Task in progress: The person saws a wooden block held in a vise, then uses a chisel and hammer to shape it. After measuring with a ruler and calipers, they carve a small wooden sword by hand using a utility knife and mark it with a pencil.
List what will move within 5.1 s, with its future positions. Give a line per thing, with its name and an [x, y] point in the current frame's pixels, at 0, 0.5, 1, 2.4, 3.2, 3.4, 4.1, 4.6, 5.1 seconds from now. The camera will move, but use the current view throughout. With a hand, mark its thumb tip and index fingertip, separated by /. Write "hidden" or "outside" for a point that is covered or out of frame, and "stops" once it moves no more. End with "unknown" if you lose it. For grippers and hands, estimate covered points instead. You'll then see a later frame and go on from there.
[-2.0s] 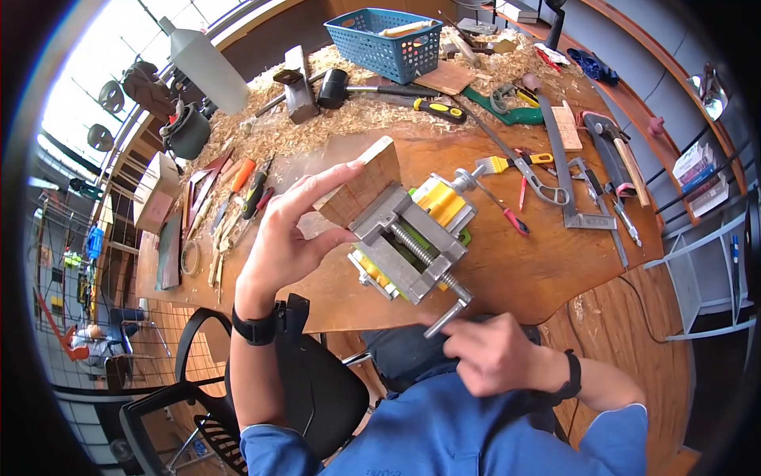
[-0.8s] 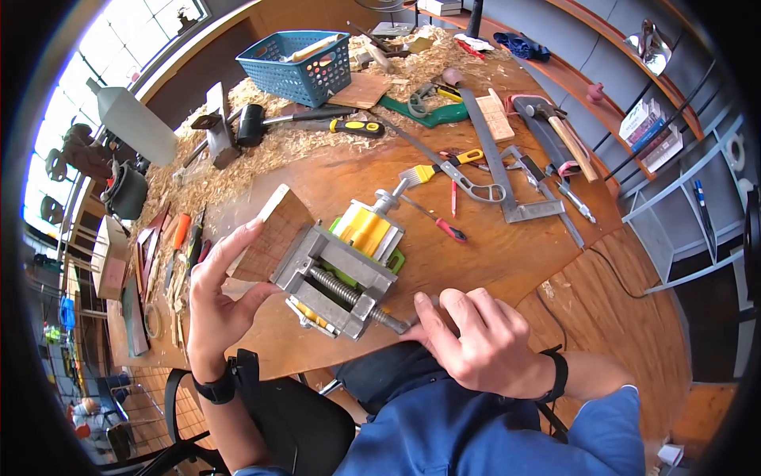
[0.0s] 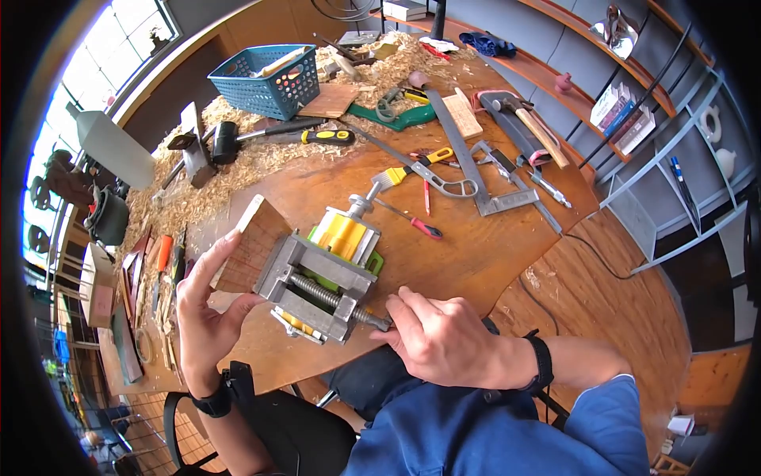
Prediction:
metal cross-slide vise with yellow and green base: [323, 276] [336, 284] [361, 288] [356, 292] stops
wooden block: [251, 244] [270, 252] [310, 249] stops
orange-handled chisel: [162, 267] [162, 267] [162, 267] [162, 267] [158, 262] [161, 261] [186, 372] [199, 355] [175, 146]
small red-handled needle file: [186, 278] [186, 278] [186, 278] [174, 270] [198, 301] [198, 301] [210, 367] [225, 352] [271, 134]
left hand: [266, 301]/[232, 236] [276, 300]/[262, 236] [304, 300]/[303, 231] [179, 283]/[166, 276] [163, 262]/[155, 253] [165, 261]/[157, 247] [206, 377]/[204, 360] [222, 359]/[222, 345] [206, 152]/[218, 123]
right hand: [383, 337]/[398, 305] [405, 370]/[438, 357] [426, 359]/[417, 350] [475, 227]/[477, 231] [472, 227]/[475, 232] [472, 227]/[476, 233] [470, 227]/[474, 233] [470, 229]/[474, 234] [345, 126]/[342, 117]

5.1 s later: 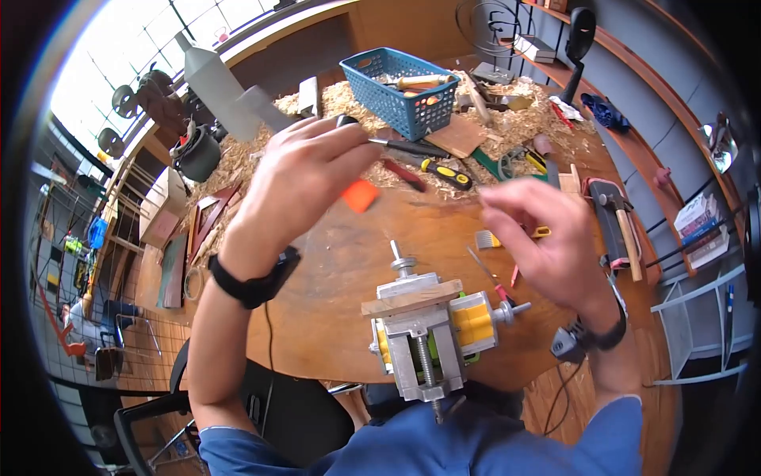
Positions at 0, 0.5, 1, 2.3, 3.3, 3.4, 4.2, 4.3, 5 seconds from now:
orange-handled chisel: [315, 155] [369, 159] [176, 199] [376, 207] [339, 224] [326, 225] [333, 242] [346, 242] [344, 257]
small red-handled needle file: [419, 186] [508, 249] [499, 280] stops
left hand: [348, 176]/[369, 154] [408, 149]/[424, 138] [126, 130]/[154, 86] [349, 187]/[331, 113] [311, 211]/[324, 138] [309, 214]/[311, 144] [323, 246]/[295, 149] [340, 244]/[311, 149] [343, 273]/[314, 165]
right hand: [492, 217]/[492, 205] [512, 253]/[511, 249] [521, 278]/[529, 282] [553, 313]/[552, 320] stops

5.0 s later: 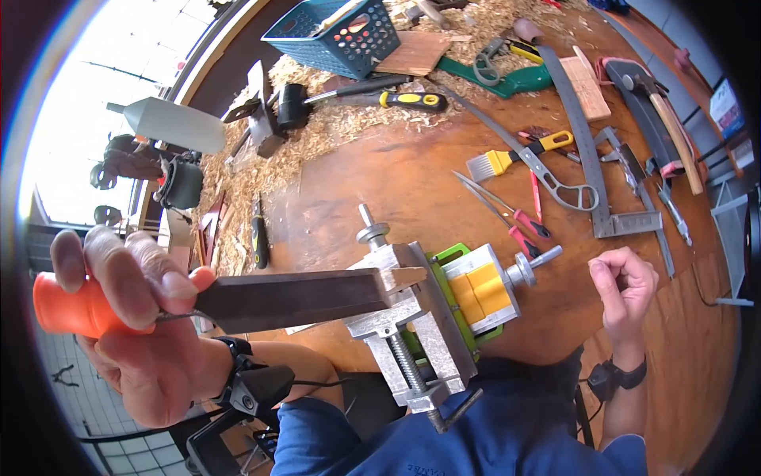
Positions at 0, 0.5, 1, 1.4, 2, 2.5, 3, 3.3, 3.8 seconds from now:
orange-handled chisel: [178, 307] [182, 307] [188, 309] [189, 311] [187, 319] [174, 334] [155, 303] [170, 296] [135, 351]
left hand: [121, 359]/[87, 252] [121, 372]/[77, 254] [122, 361]/[85, 257] [131, 384]/[76, 279] [143, 382]/[69, 205] [175, 425]/[66, 207] [170, 319]/[76, 165] [209, 315]/[64, 147] unknown
right hand: [597, 262]/[598, 271] [597, 260]/[599, 271] [597, 261]/[599, 272] [597, 262]/[599, 271] [597, 261]/[599, 273] [595, 262]/[597, 273] [613, 275]/[614, 284] [626, 290]/[626, 298] [615, 262]/[612, 270]

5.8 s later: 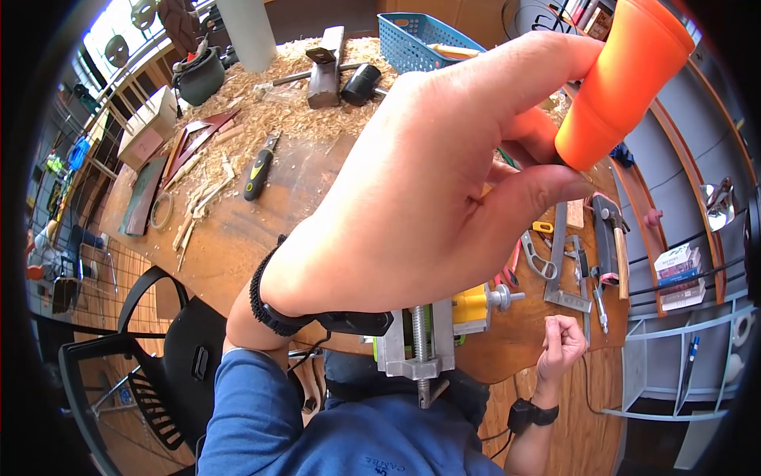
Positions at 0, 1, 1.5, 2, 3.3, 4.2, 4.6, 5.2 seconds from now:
orange-handled chisel: [571, 161] [564, 161] [561, 165] [565, 172] [548, 176] [499, 197] [368, 79] [441, 78]
left hand: [582, 174]/[595, 54] [560, 190]/[577, 53] [561, 193]/[575, 70] [568, 195]/[576, 71] [555, 189]/[559, 66] [511, 222]/[492, 138] [363, 65]/outside [426, 62]/[460, 51]
right hand: [552, 318]/[549, 323] [622, 268]/[627, 262] unknown

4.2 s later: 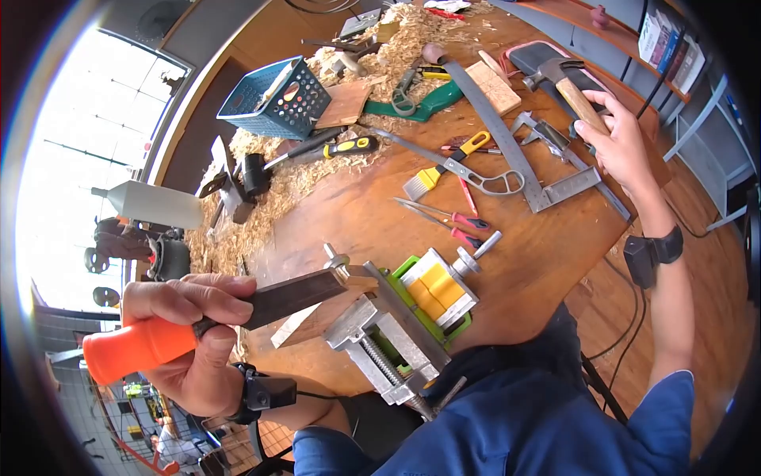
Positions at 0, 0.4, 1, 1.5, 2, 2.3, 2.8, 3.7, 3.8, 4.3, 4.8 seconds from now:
orange-handled chisel: [204, 327] [150, 313] [139, 318] [144, 303] [143, 301] [144, 306] [168, 304] [181, 292] stops
small wood chip: hidden hidden [331, 280] [332, 278] [369, 145] hidden hidden hidden hidden hidden hidden
left hand: [226, 330]/[176, 299] [137, 328]/[108, 279] [130, 331]/[129, 299] [131, 316]/[136, 285] [137, 315]/[96, 263] [135, 327]/[131, 281] [154, 325]/[153, 269] [178, 290]/[140, 230] [172, 286]/[112, 231] [172, 302]/[130, 243] [175, 309]/[141, 245]
right hand: [580, 122]/[580, 96] [576, 128]/[576, 101] [510, 132]/[495, 109] [374, 285]/[377, 269] [404, 209]/[371, 156] [417, 237]/[413, 231] [449, 283]/[456, 284] [452, 273]/[459, 272] [454, 273]/[461, 272] [454, 274]/[456, 272] [455, 274]/[451, 269]

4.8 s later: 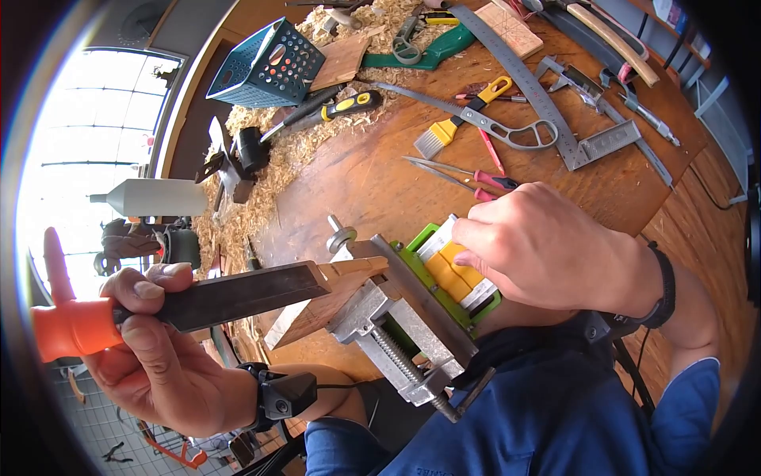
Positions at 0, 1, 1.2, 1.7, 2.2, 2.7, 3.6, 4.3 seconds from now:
orange-handled chisel: [140, 317] [142, 321] [141, 323] [143, 325] [145, 332] [139, 321] [139, 330] [142, 328]
left hand: [133, 337]/[95, 264] [130, 336]/[69, 255] [130, 340]/[71, 258] [132, 337]/[66, 275] [144, 339]/[84, 261] [169, 348]/[107, 280] [175, 353]/[103, 295] [185, 342]/[78, 259]
right hand: [483, 249]/[478, 242] [485, 246]/[483, 243] [484, 249]/[477, 241] [482, 249]/[477, 240] [526, 171]/[533, 162] [618, 57]/[611, 28] unknown

